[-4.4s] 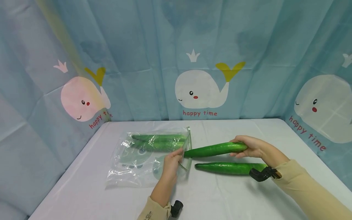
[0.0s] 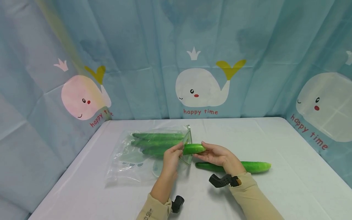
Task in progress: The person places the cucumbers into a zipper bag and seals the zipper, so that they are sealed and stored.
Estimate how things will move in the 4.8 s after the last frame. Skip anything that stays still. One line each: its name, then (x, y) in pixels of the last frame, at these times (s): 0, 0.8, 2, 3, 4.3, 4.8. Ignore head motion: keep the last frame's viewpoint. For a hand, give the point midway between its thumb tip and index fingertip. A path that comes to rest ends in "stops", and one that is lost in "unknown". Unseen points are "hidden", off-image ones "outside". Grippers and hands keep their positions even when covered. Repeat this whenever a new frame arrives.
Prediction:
green cucumber: (173, 150) (165, 151) (160, 152) stops
green cucumber: (242, 167) (242, 167) (242, 167) (242, 167) (234, 165) (235, 165)
right hand: (196, 146) (189, 148) (189, 152) (221, 143) (249, 165) (250, 169)

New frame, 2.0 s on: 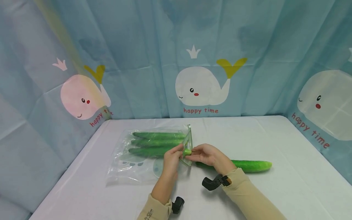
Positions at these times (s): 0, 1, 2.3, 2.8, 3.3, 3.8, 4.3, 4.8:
green cucumber: (238, 166) (238, 166) (234, 165) (235, 165) (233, 161) (231, 147) (227, 150) (219, 151)
right hand: (189, 151) (222, 142) (250, 164) (251, 168) (249, 160) (252, 147) (248, 146) (239, 148)

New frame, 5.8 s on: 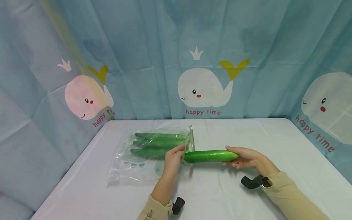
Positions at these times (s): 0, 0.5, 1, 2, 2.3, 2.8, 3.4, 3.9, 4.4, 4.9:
green cucumber: (202, 156) (193, 157) (189, 158) (183, 159) (181, 159) (175, 159) (171, 160) (164, 160) (161, 161) (159, 162)
right hand: (222, 154) (214, 155) (208, 157) (200, 156) (198, 156) (195, 158) (195, 160) (191, 158) (185, 158) (185, 159)

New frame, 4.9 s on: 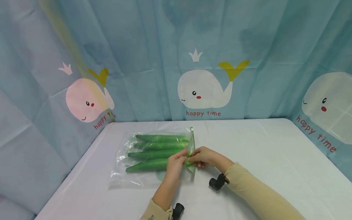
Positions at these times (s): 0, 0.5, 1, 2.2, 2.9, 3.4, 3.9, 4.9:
left hand: (183, 155) (185, 153) (176, 133) (183, 124) (182, 123) (181, 121) stops
right hand: (186, 160) (196, 138) (189, 139) (186, 131) (186, 135) (186, 138) (187, 142) (189, 151)

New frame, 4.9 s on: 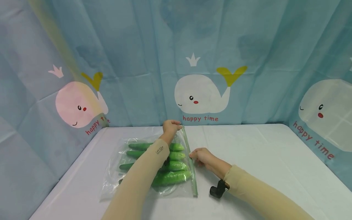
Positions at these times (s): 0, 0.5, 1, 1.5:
right hand: (187, 158) (187, 160) (188, 164) (190, 172)

